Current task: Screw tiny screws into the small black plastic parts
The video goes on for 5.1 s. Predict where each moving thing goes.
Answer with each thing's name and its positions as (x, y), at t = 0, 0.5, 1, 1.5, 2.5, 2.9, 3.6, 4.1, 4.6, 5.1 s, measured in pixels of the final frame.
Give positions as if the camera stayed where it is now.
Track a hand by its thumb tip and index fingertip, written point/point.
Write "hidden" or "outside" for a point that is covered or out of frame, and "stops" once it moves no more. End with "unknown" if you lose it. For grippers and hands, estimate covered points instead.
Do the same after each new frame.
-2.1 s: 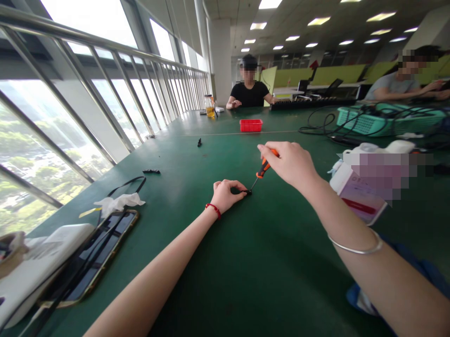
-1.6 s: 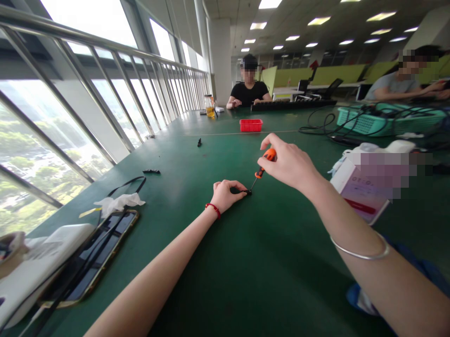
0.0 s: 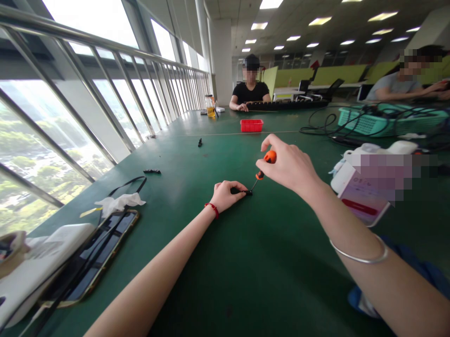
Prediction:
orange and black screwdriver: (262, 172) (262, 172) (262, 173) (261, 174) (258, 172) (253, 175) (252, 172) (252, 176) (251, 172) (251, 176)
right hand: (260, 159)/(262, 156) (259, 154)/(264, 162) (258, 159)/(262, 156) (257, 157)/(262, 163) (257, 157)/(260, 166) (251, 162)/(254, 170) (247, 166)/(251, 156) (246, 160)/(253, 161) (248, 165)/(254, 152) (246, 161)/(253, 165)

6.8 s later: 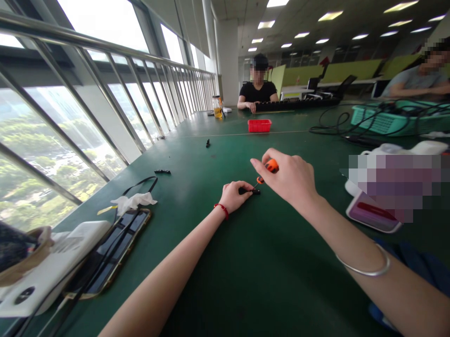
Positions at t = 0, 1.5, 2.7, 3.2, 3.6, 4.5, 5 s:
right hand: (258, 163)/(265, 165) (257, 165)/(261, 162) (262, 166)/(265, 153) (259, 161)/(266, 163) (256, 165)/(264, 169) (261, 166)/(264, 159) (257, 166)/(263, 161)

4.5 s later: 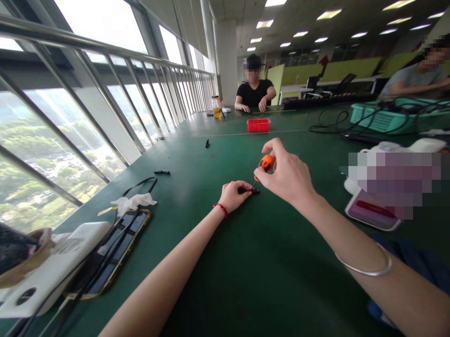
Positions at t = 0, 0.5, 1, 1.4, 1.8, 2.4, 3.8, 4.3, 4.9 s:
right hand: (259, 166)/(263, 159) (255, 166)/(262, 161) (257, 164)/(262, 162) (256, 168)/(262, 157) (258, 166)/(262, 157) (256, 150)/(262, 157) (257, 162)/(258, 150) (252, 160)/(260, 156) (255, 161)/(258, 154)

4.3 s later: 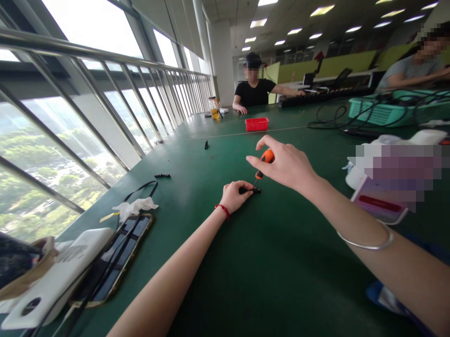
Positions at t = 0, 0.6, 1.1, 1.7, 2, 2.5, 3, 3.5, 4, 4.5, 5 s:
orange and black screwdriver: (261, 172) (260, 172) (262, 174) (262, 150) (258, 167) (258, 182) (258, 182) (258, 183) (261, 183) (268, 178) (274, 170)
right hand: (252, 159)/(259, 155) (255, 161)/(258, 153) (251, 159)/(257, 158) (257, 146)/(253, 151) (257, 175)/(254, 174) (259, 191)/(256, 190) (259, 192)/(256, 190) (260, 193)/(256, 190) (262, 192)/(258, 189) (270, 186)/(264, 184) (274, 179)/(269, 177)

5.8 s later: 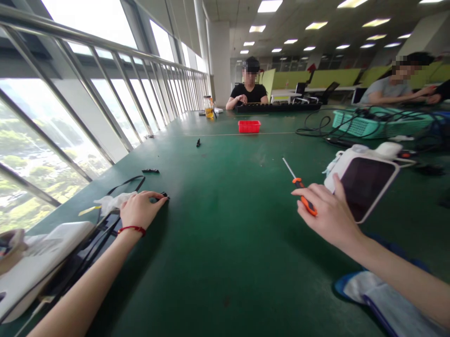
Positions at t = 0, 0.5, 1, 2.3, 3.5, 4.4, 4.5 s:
orange and black screwdriver: (300, 187) (251, 197) (252, 197) (256, 165) (247, 169) (246, 172) (245, 172)
small black plastic part: (162, 197) (154, 197) (156, 196) (238, 188) stops
left hand: (167, 197)/(162, 200) (153, 194)/(149, 196) (155, 195)/(150, 196) (236, 190)/(237, 188) stops
right hand: (300, 202)/(293, 197) (255, 207)/(249, 208) (256, 207)/(249, 208) (257, 147)/(264, 158) (242, 161)/(245, 158) (242, 156)/(248, 164) (243, 159)/(245, 158)

